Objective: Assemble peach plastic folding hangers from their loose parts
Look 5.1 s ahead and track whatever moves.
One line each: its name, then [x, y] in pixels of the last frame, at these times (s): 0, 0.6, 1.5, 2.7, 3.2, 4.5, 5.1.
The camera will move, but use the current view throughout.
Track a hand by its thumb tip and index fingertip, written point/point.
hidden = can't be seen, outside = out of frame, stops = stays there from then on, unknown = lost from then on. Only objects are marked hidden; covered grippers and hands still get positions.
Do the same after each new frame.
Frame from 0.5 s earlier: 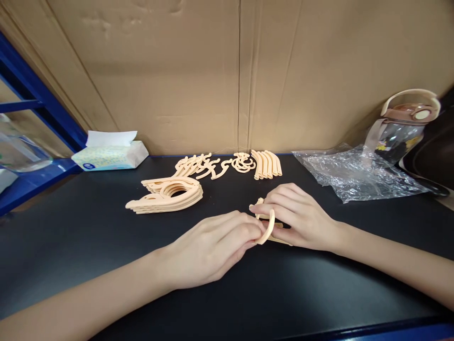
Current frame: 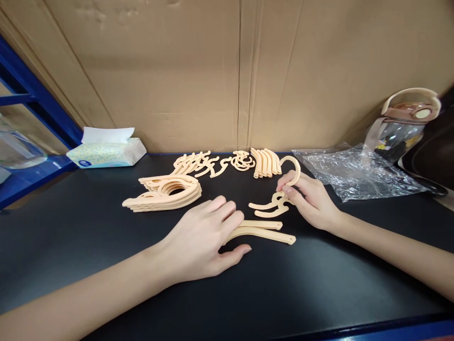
peach plastic hanger hook: [295, 177] [292, 178] [274, 186] [273, 192] [273, 188] [273, 188] [277, 190]
long peach hanger arm: [259, 232] [290, 266] [239, 213] [240, 216] [246, 216] [232, 215] [233, 216]
left hand: [246, 242]/[232, 233] [252, 231]/[242, 230] [241, 215]/[248, 201] [238, 225]/[239, 225] [241, 225]/[250, 216] [243, 221]/[249, 214] [238, 219]/[250, 206]
right hand: [285, 186]/[280, 193] [280, 189]/[275, 193] [271, 196]/[269, 189] [264, 208]/[272, 199] [269, 198]/[269, 189] [266, 201]/[272, 196] [263, 205]/[272, 201]

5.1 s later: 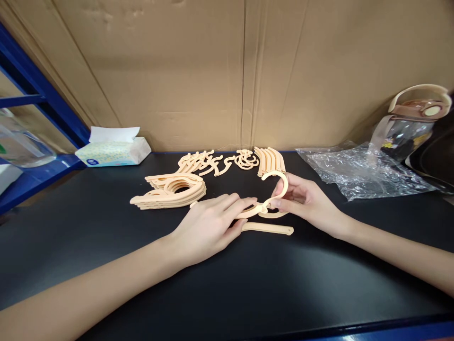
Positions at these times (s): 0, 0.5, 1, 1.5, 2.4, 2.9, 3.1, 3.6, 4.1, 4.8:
peach plastic hanger hook: [282, 189] [253, 184] [245, 187] [246, 192] [249, 199] [253, 201] stops
long peach hanger arm: [238, 214] [233, 213] [210, 230] [208, 244] [204, 250] [204, 246] [205, 246] [204, 254] [206, 255] [212, 251]
long peach hanger arm: [260, 226] [253, 228] [253, 232] [262, 228] [274, 221] [275, 226] [274, 225] [270, 227] [270, 231] [272, 233]
left hand: [243, 217]/[255, 204] [242, 215]/[248, 203] [243, 212]/[248, 205] [248, 214]/[243, 224] [249, 216]/[249, 225] [252, 218]/[256, 224] [254, 220]/[257, 225] [257, 228]/[250, 230] [258, 233]/[246, 233] [254, 231]/[246, 235]
right hand: [269, 203]/[277, 199] [266, 233]/[254, 223] [268, 226]/[256, 225] [276, 215]/[261, 220] [269, 229]/[277, 223] [267, 232]/[274, 226] [266, 232]/[275, 224] [266, 233]/[273, 222] [267, 237]/[276, 226] [267, 239]/[282, 231]

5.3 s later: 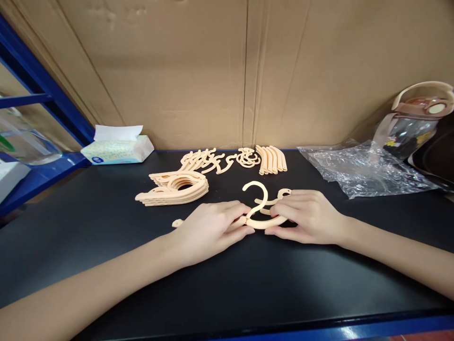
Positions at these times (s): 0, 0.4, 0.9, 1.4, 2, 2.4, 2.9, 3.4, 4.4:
peach plastic hanger hook: [263, 198] [267, 200] [268, 199] [259, 191] [257, 198] [255, 213] [260, 214] [270, 179] [269, 183]
long peach hanger arm: [213, 224] [213, 225] [212, 224] [213, 226] [249, 230] [250, 229] [262, 230] [268, 188] [270, 190]
long peach hanger arm: [278, 221] [277, 221] [277, 197] [269, 196] [263, 185] [257, 201] [260, 202] [269, 171] [266, 179]
small curved peach clip: [273, 202] [273, 202] [273, 202] [273, 202] [273, 202] [273, 202] [273, 202] [273, 202] [265, 213]
small curved peach clip: [267, 211] [267, 211] [267, 211] [267, 211] [267, 211] [267, 211] [267, 211] [267, 211] [279, 225]
left hand: [251, 228]/[247, 225] [253, 231]/[239, 234] [256, 233]/[241, 233] [255, 237]/[243, 234] [251, 238]/[248, 233] [250, 234]/[250, 232] [258, 233]/[252, 231] [257, 230]/[259, 206] [257, 242]/[270, 223]
right hand: [266, 228]/[276, 220] [267, 229]/[271, 216] [269, 219]/[273, 213] [270, 221]/[261, 212] [273, 201]/[275, 204] [268, 230]/[275, 219] [271, 249]/[285, 227] [270, 199]/[286, 203] [270, 196]/[274, 195]

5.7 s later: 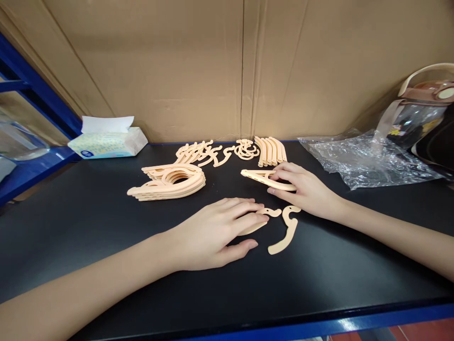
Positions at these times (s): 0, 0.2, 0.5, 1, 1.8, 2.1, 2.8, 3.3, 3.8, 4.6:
small curved peach clip: [261, 218] [261, 220] [265, 225] [267, 228] [264, 232] [265, 238] [265, 242] [262, 235] [274, 258] [268, 246]
small curved peach clip: [288, 235] [288, 235] [288, 235] [288, 235] [288, 235] [288, 235] [288, 235] [288, 235] [285, 224] [273, 216]
left hand: [255, 243]/[269, 224] [255, 240]/[268, 228] [249, 229]/[267, 225] [251, 229]/[268, 228] [251, 228]/[259, 229] [251, 233]/[268, 228] [253, 239]/[270, 229] [255, 239]/[273, 228] [262, 262]/[282, 244] [257, 249]/[272, 232]

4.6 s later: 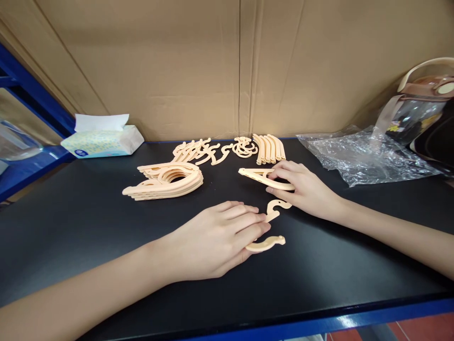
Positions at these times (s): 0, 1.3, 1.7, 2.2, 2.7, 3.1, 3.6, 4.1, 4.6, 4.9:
long peach hanger arm: [262, 170] [262, 173] [261, 172] [261, 176] [260, 180] [259, 179] [257, 181] [256, 183] [255, 184] [254, 187]
small curved peach clip: [266, 244] [251, 214] [252, 219] stops
small curved peach clip: [271, 214] [263, 222] stops
left hand: [255, 248]/[270, 231] [253, 222]/[241, 222] [256, 225]/[243, 226] [255, 228]/[243, 229] [256, 228]/[244, 230] [257, 226]/[244, 230] [256, 226]/[245, 229] [256, 227]/[245, 228] stops
right hand: [267, 187]/[270, 186] [266, 190]/[277, 190] [264, 194]/[274, 191] [265, 195]/[272, 193] [265, 192]/[267, 191] [271, 184]/[268, 187] [271, 186]/[272, 190] [271, 187]/[260, 182] [272, 187]/[263, 185] [270, 190]/[261, 186]

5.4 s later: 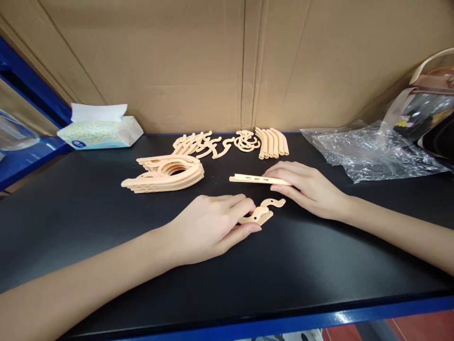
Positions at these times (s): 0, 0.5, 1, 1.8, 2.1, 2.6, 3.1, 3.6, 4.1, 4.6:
long peach hanger arm: [262, 179] [263, 180] [262, 184] [262, 188] [268, 182] [265, 195] [271, 194] [275, 190] [274, 195] [270, 201]
long peach hanger arm: [256, 182] [256, 183] [257, 185] [255, 191] [260, 174] [258, 176] [257, 172] [260, 174] stops
small curved peach clip: [255, 215] [256, 215] [256, 216] [255, 216] [255, 215] [256, 212] [250, 205] [253, 205] [239, 201] [236, 212]
left hand: [258, 225]/[248, 223] [257, 226]/[248, 222] [256, 226]/[248, 222] [257, 222]/[248, 224] [256, 223]/[248, 222] [255, 218]/[250, 218] [250, 208]/[239, 213] [250, 212]/[239, 216] [243, 206]/[245, 198] [250, 214]/[246, 209]
right hand: [271, 188]/[264, 185] [271, 188]/[261, 182] [271, 191]/[260, 186] [272, 194]/[260, 190] [275, 191]/[264, 185] [277, 198]/[261, 194] [279, 191]/[266, 191] [277, 196]/[270, 194] [278, 201]/[272, 197] [276, 204]/[270, 201]

